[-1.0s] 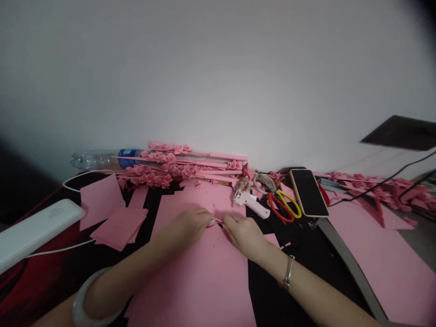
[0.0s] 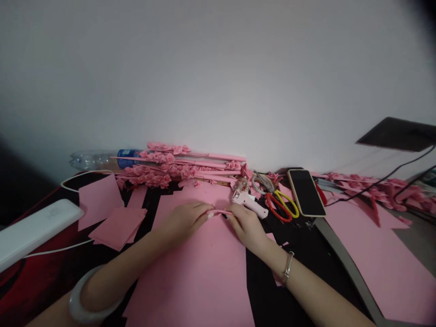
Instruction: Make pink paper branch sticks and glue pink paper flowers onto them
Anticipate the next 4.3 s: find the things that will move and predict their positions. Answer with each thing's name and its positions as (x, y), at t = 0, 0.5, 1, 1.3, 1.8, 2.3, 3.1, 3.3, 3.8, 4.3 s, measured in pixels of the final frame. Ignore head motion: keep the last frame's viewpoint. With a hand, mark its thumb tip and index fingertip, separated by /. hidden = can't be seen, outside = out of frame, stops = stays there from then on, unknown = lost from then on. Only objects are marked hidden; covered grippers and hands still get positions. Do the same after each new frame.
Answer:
rolled pink paper stick: (218, 212) (223, 211) (223, 214) (223, 217) (201, 186) (155, 197) (144, 203) (141, 205) (134, 210) (134, 210)
pink paper sheet: (206, 200) (206, 200) (206, 200) (206, 200) (206, 200) (206, 200) (201, 228) (204, 213) (283, 158) (194, 227)
left hand: (210, 213)/(215, 212) (218, 221)/(226, 202) (220, 229)/(225, 199) (220, 231)/(223, 202) (193, 196)/(198, 181) (159, 194)/(142, 203) (184, 192)/(177, 196) (178, 182)/(172, 190) (182, 183)/(178, 195) (169, 172)/(188, 181)
right hand: (227, 214)/(223, 213) (230, 218)/(229, 221) (225, 220)/(221, 223) (225, 220)/(221, 226) (224, 219)/(214, 210) (230, 214)/(226, 211) (215, 250)/(206, 234) (231, 228)/(216, 220) (297, 179)/(291, 169) (224, 241)/(204, 227)

